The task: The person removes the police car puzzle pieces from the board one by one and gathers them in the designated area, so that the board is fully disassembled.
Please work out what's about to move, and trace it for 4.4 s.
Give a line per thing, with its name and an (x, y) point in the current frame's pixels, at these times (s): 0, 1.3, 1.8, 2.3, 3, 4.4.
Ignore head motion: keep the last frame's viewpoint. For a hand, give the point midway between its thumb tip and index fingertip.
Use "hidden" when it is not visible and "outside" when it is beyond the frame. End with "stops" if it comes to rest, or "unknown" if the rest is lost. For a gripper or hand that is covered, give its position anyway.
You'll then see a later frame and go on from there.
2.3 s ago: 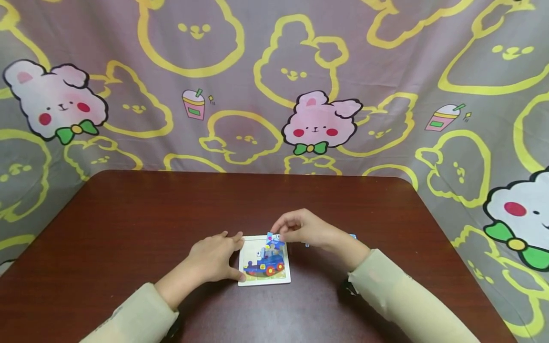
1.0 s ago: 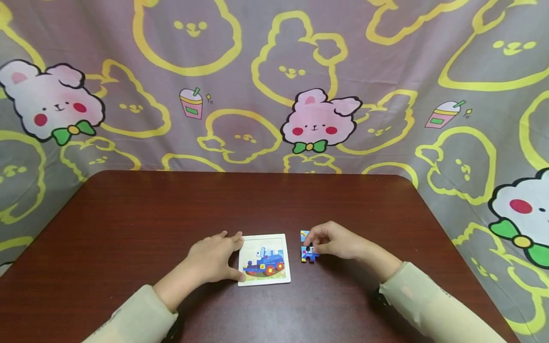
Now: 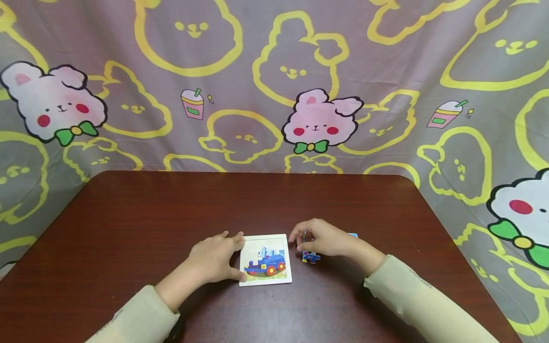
blue puzzle piece with windshield and badge: (264, 256) (265, 258) (264, 256) (265, 256) (269, 253) (324, 250)
right hand: (294, 248) (262, 256) (262, 255) (261, 254) (266, 249) (322, 245)

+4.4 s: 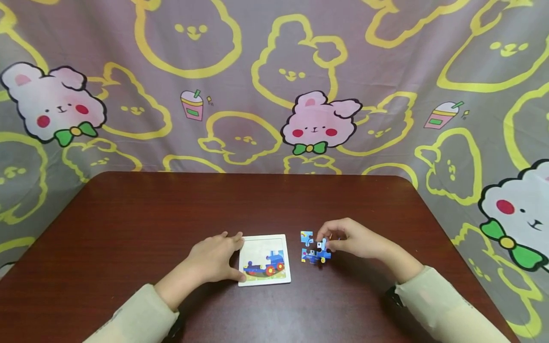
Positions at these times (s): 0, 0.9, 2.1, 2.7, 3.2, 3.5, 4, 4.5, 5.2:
blue puzzle piece with windshield and badge: (323, 251) (333, 257) (334, 263) stops
right hand: (321, 246) (334, 250) (274, 261) (271, 266) (271, 266) (271, 267) (271, 265) (272, 261) (271, 260)

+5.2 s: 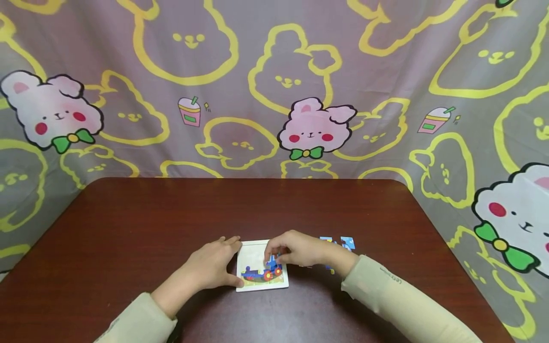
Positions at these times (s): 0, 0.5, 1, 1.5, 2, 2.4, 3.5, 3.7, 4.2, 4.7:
blue puzzle piece with car rear: (273, 261) (278, 258) (297, 258) (319, 256) (339, 257) (351, 259) (355, 263) stops
right hand: (269, 264) (275, 258) (292, 258) (315, 257) (334, 256) (346, 258) (356, 254) (349, 253) (301, 254) (260, 265)

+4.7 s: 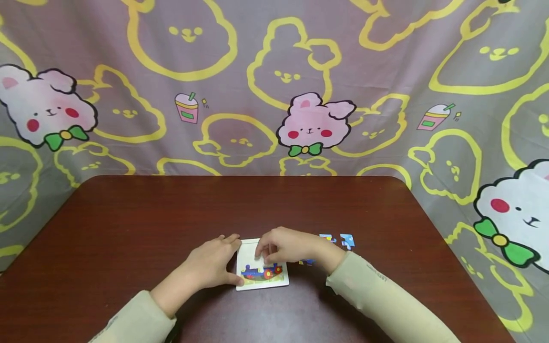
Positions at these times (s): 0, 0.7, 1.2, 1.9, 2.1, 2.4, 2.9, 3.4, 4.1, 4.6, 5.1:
corner puzzle piece with front bumper: (248, 276) (249, 275) (248, 275) (248, 275) (248, 275) (248, 275) (247, 275) (249, 277) (263, 277) (280, 276) (298, 277)
right hand: (260, 263) (252, 272) (251, 272) (251, 270) (252, 270) (251, 270) (250, 271) (250, 270) (264, 270) (281, 269) (298, 270)

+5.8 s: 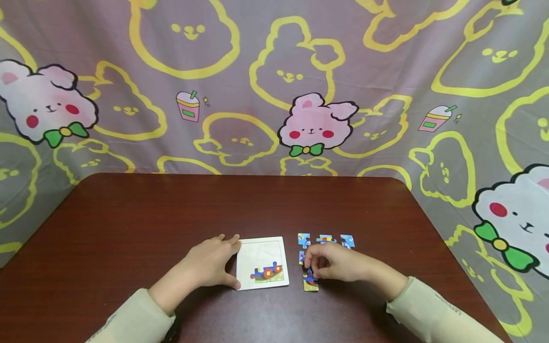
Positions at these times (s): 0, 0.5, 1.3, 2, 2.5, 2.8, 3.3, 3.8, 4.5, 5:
edge puzzle piece with front wheel: (262, 275) (262, 275) (264, 274) (263, 274) (262, 274) (262, 275) (267, 276) (282, 274) (316, 279) (333, 284)
right hand: (310, 274) (286, 266) (268, 274) (268, 273) (265, 274) (265, 274) (269, 272) (286, 271) (320, 276) (337, 281)

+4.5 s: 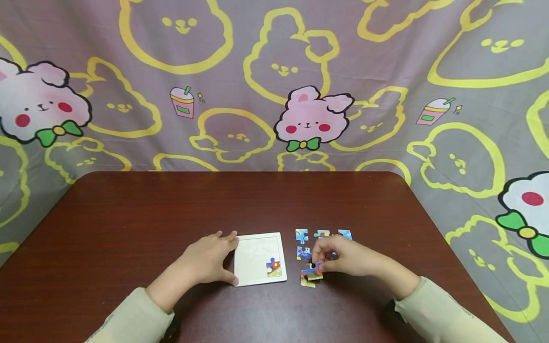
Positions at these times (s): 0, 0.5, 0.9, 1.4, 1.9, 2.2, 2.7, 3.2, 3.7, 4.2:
edge puzzle piece with front wheel: (314, 272) (331, 277) stops
right hand: (318, 270) (335, 275) (338, 275) (326, 266) (296, 261) (280, 263) (269, 268) stops

